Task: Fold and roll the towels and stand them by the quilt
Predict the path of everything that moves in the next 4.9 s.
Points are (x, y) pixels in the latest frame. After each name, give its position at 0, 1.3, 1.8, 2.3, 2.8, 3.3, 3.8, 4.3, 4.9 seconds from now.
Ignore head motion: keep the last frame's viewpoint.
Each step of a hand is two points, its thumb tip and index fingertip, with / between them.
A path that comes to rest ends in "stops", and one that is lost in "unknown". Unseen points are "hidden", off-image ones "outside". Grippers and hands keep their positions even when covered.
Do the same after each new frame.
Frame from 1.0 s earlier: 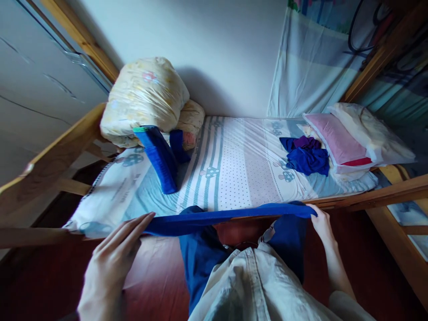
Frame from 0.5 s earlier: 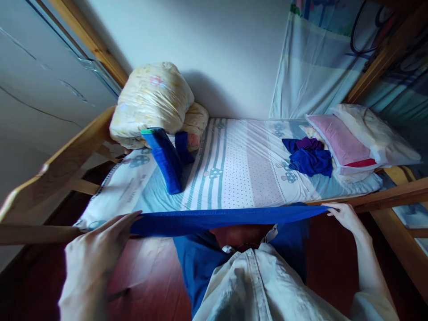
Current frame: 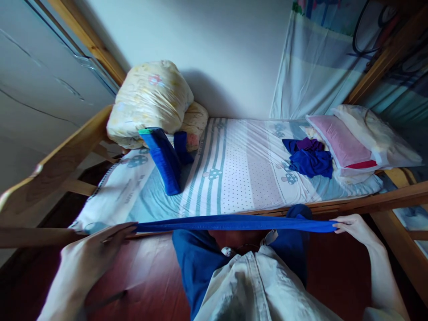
blue towel: (234, 222) (237, 173) (239, 184) (238, 185) (234, 181) stops
left hand: (122, 225)/(132, 227) (178, 194)/(186, 191) (184, 212)/(190, 210) (221, 193)/(221, 187) (226, 196)/(224, 189) stops
right hand: (331, 223)/(327, 221) (290, 180)/(285, 180) (289, 198)/(285, 197) (269, 191)/(266, 190) (227, 195)/(223, 187) (261, 186)/(258, 181) (279, 182)/(279, 178) (256, 180)/(258, 175) (235, 190)/(237, 182)

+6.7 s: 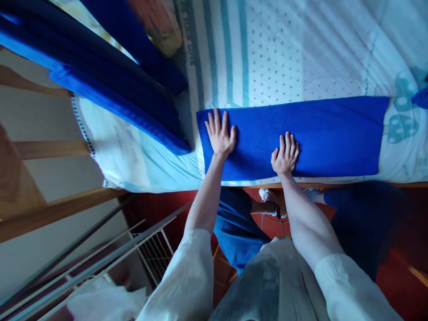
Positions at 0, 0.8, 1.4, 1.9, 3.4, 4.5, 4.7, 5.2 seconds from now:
blue towel: (293, 139) (293, 139) (293, 139) (293, 139) (293, 139) (303, 173) (325, 205) outside
left hand: (238, 127)/(228, 112) (268, 128)/(263, 110) (270, 128)/(263, 111) (273, 128)/(264, 110) (270, 127)/(264, 109) (290, 109)/(289, 97) (296, 105)/(297, 90) (335, 125)/(324, 98)
right hand: (277, 149)/(280, 135) (277, 150)/(279, 136) (341, 119)/(350, 100) (356, 116)/(362, 98) (267, 193)/(262, 181) (287, 179)/(286, 184) (297, 190)/(298, 194) (386, 232)/(393, 202)

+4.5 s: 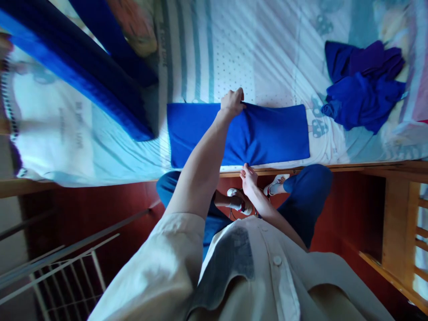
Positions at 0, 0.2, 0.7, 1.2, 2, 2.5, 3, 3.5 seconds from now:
blue towel: (242, 134) (248, 136) (264, 164) (288, 168) (272, 242) (259, 162) (261, 133) (259, 140)
left hand: (244, 107)/(244, 99) (244, 100)/(245, 90) (238, 84)/(234, 72) (205, 32)/(202, 21) (166, 222)/(168, 189) (181, 82)/(170, 73) (220, 146)/(218, 139) (226, 164)/(225, 158)
right hand: (244, 160)/(244, 166) (251, 166)/(253, 171) (297, 172)/(303, 158) (382, 153)/(374, 133) (350, 198)/(350, 179) (328, 113)/(341, 103) (296, 149)/(301, 144) (284, 164)/(290, 167)

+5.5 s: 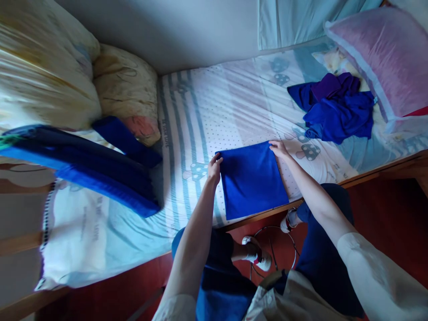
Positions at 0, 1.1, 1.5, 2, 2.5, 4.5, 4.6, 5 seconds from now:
right hand: (270, 146)/(266, 142) (262, 136)/(262, 135) (254, 151)/(254, 139) (257, 170)/(257, 157) (275, 185)/(275, 173) (285, 198)/(288, 199) (285, 197)/(286, 197) (281, 194)/(281, 191)

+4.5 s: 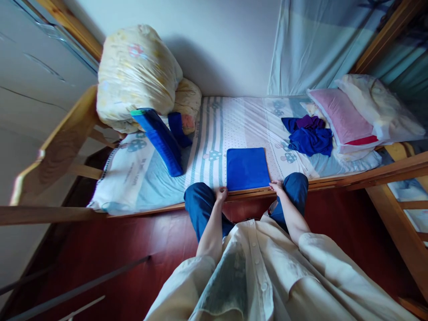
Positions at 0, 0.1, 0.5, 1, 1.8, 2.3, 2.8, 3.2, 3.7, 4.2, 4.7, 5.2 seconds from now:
right hand: (268, 182)/(269, 182) (268, 181)/(268, 181) (265, 179)/(266, 179) (265, 176)/(266, 176) (268, 180)/(268, 181) (268, 180)/(267, 181) (268, 178)/(268, 180) (268, 177)/(268, 178) (267, 178)/(267, 178) (270, 176)/(269, 176) (261, 186)/(258, 179) (265, 182)/(260, 179)

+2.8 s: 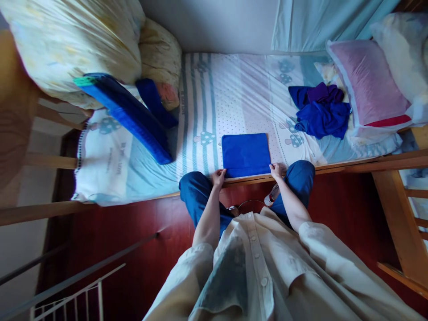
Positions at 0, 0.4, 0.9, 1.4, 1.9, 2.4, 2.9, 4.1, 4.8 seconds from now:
left hand: (226, 168)/(225, 170) (225, 170)/(225, 174) (225, 170)/(225, 174) (223, 170)/(221, 169) (231, 178)/(234, 168) (227, 176)/(233, 169) (225, 181)/(231, 173) (224, 169)/(223, 169) (224, 170)/(225, 171)
right hand: (270, 164)/(270, 165) (270, 163)/(270, 164) (269, 164)/(269, 164) (273, 163)/(271, 162) (262, 173)/(259, 166) (267, 169)/(261, 165) (269, 173)/(263, 170) (266, 163)/(267, 166) (266, 165)/(267, 166)

